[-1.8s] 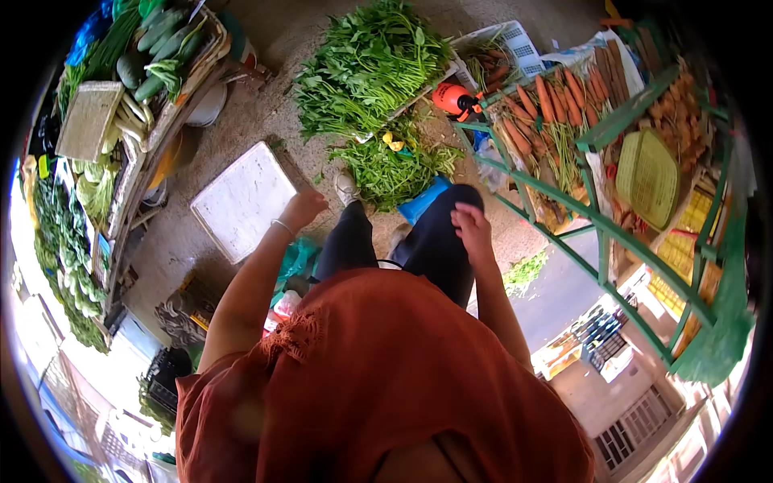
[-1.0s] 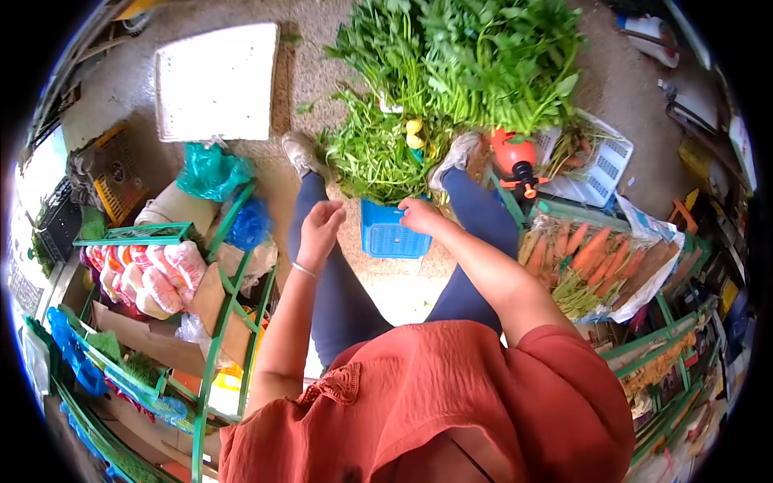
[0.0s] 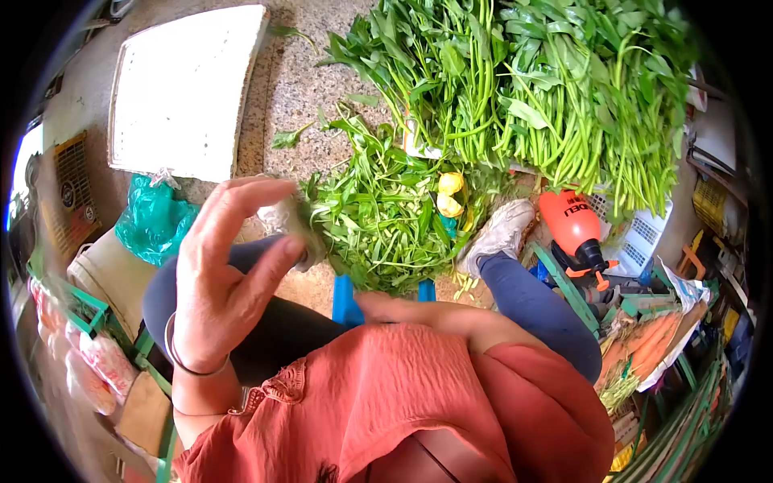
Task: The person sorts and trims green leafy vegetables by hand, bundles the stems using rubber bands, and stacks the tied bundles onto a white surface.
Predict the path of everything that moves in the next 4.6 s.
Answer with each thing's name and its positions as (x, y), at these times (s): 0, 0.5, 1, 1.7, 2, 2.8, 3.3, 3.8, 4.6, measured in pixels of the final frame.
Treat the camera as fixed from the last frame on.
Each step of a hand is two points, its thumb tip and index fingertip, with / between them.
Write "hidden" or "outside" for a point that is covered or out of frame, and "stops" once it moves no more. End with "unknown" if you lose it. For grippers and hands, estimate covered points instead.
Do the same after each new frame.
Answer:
bunch of leafy green water spinach: hidden hidden hidden (342, 110) (362, 127) (319, 128) (292, 143) (284, 142) (350, 172)
left hand: (303, 239)/(297, 190) (369, 369)/(361, 339) (371, 162)/(368, 166) (379, 142)/(372, 139) (382, 166)/(376, 156) (319, 154)/(338, 150) (301, 161)/(313, 153) (294, 157)/(298, 152) (380, 185)/(384, 179)
right hand: (360, 323)/(359, 307) (369, 271)/(376, 261) (425, 150)/(432, 137) (412, 150)/(415, 153) (398, 169)/(405, 164) (392, 116)/(395, 111) (355, 95)/(362, 96) (364, 107)/(370, 108) (428, 194)/(415, 193)

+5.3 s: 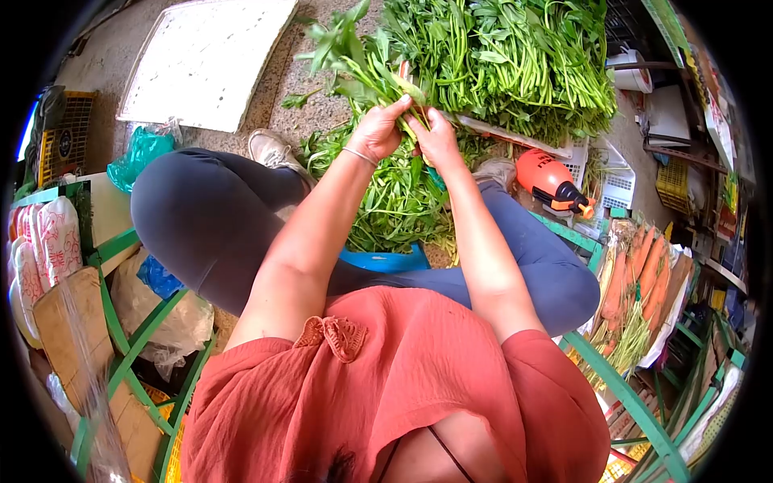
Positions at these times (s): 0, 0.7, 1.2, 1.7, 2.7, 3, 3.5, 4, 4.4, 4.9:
bunch of leafy green water spinach: (368, 78) (361, 84) (357, 79) (355, 56) (402, 65) (395, 68) (385, 78) (379, 97) (368, 92) (347, 89)
left hand: (409, 99)/(415, 96) (393, 98)/(398, 98) (392, 99)/(399, 99) (392, 64)/(396, 68) (417, 73)/(422, 79) (408, 85)/(415, 91) (404, 98)/(416, 98) (404, 104)/(414, 104) (395, 99)/(399, 108) (376, 81)/(386, 85)
right hand: (407, 114)/(408, 112) (423, 171)/(430, 172) (422, 148)/(423, 153) (450, 55)/(465, 61) (462, 66)/(461, 58) (450, 64)/(457, 65) (445, 107)/(448, 114) (414, 112)/(414, 113) (433, 130)/(431, 130) (459, 142)/(452, 131)

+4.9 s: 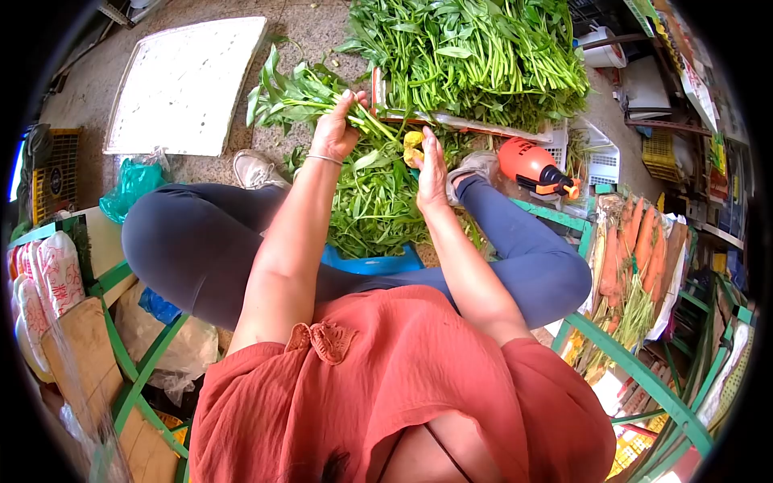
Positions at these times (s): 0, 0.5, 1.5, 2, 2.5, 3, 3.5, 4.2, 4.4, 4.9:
bunch of leafy green water spinach: (320, 101) (341, 88) (386, 56) (491, 22) (501, 24) (479, 11) (479, 6) (434, 16) (398, 47) (382, 87)
left hand: (347, 90)/(357, 93) (389, 109)/(395, 105) (432, 80)/(427, 71) (532, 63)/(524, 53) (533, 63)/(530, 61) (507, 38)/(507, 42) (528, 33)/(524, 26) (469, 32)/(475, 35) (449, 73)/(451, 67) (419, 105)/(425, 107)
right hand: (433, 140)/(426, 130) (391, 120)/(395, 107) (591, 62)/(591, 73) (606, 70)/(606, 76) (575, 32)/(578, 39) (609, 31)/(612, 31) (524, 16)/(520, 3) (497, 52)/(490, 61) (460, 63)/(466, 71) (441, 96)/(436, 102)

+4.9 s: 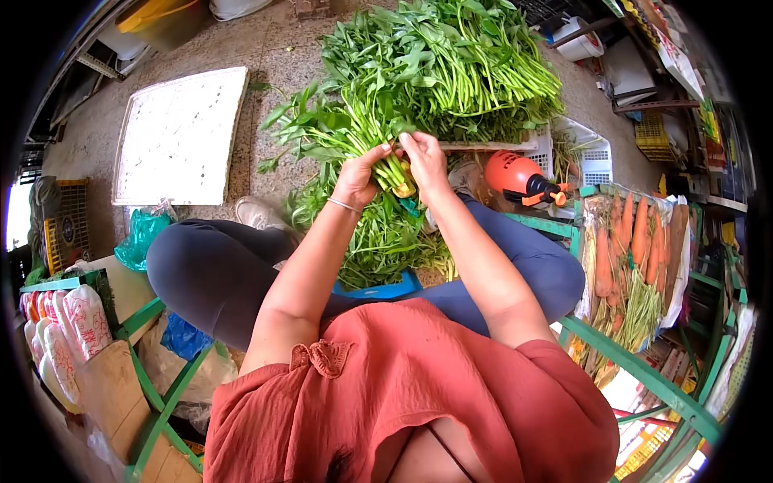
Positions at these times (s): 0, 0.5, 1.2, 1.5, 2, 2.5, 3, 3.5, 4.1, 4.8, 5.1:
bunch of leafy green water spinach: (353, 133) (356, 133) (316, 126) (339, 123) (322, 127) (325, 128) (326, 126) (344, 102) (370, 70) (418, 44) (397, 87)
left hand: (388, 145)/(395, 145) (380, 153)/(386, 151) (353, 130)/(358, 116) (381, 143)/(380, 130) (357, 126)/(353, 118) (363, 131)/(358, 123) (366, 132)/(361, 125) unknown
right hand: (408, 133)/(406, 137) (389, 132)/(394, 139) (415, 182)/(408, 183) (416, 123)/(406, 130) (504, 85)/(520, 69) (517, 79)/(536, 68) (561, 64)/(561, 56) (611, 50)/(604, 47) (490, 67)/(481, 73) (483, 74)/(474, 73) (486, 80)/(476, 82)

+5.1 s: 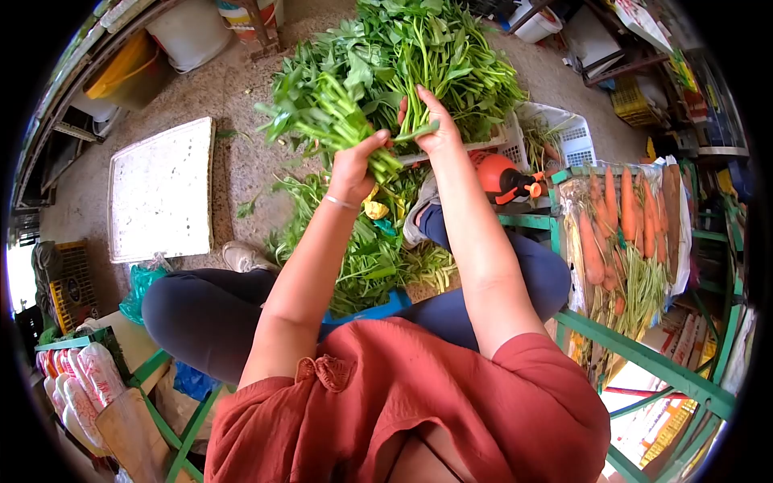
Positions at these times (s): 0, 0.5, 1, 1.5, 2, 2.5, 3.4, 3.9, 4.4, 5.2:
bunch of leafy green water spinach: (332, 117) (305, 86) (371, 63) (341, 88) (326, 101) (309, 116) (298, 135) (293, 141) (304, 149) (287, 166)
left hand: (378, 141)/(375, 140) (373, 94)/(374, 91) (399, 80)/(408, 80) (349, 103)/(367, 97) (359, 132)/(358, 115) (313, 130)/(327, 121) (321, 161)/(332, 152) (315, 161)/(326, 153) (318, 169)/(330, 161) (309, 183)/(310, 172)
right hand: (422, 86)/(415, 90) (442, 92)/(418, 89) (404, 104)/(417, 82) (404, 100)/(404, 109) (354, 112)/(363, 101) (386, 162)/(396, 163) (326, 152)/(336, 143) (310, 134)/(318, 136) (328, 171)/(341, 164) (293, 167)/(321, 171)

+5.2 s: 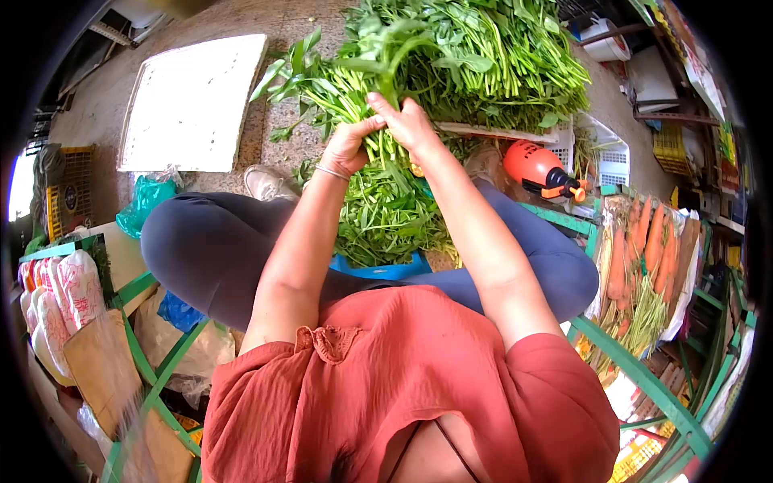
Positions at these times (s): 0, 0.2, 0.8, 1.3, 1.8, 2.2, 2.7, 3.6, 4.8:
bunch of leafy green water spinach: (360, 94) (349, 90) (346, 131) (361, 142) (268, 30) (275, 26) (296, 63) (246, 40) (305, 32)
left hand: (381, 117)/(382, 108) (376, 127)/(378, 109) (359, 159)/(363, 149) (367, 177)/(373, 162) (274, 76)/(275, 39) (276, 75)/(268, 59) (295, 99)/(294, 91) (267, 65)/(286, 50) (338, 73)/(345, 59)
right hand: (371, 95)/(391, 111) (384, 94)/(382, 108) (359, 149)/(383, 154) (376, 176)/(379, 171) (283, 61)/(281, 51) (278, 65)/(282, 46) (301, 86)/(301, 76) (246, 62)/(271, 56) (345, 65)/(346, 60)

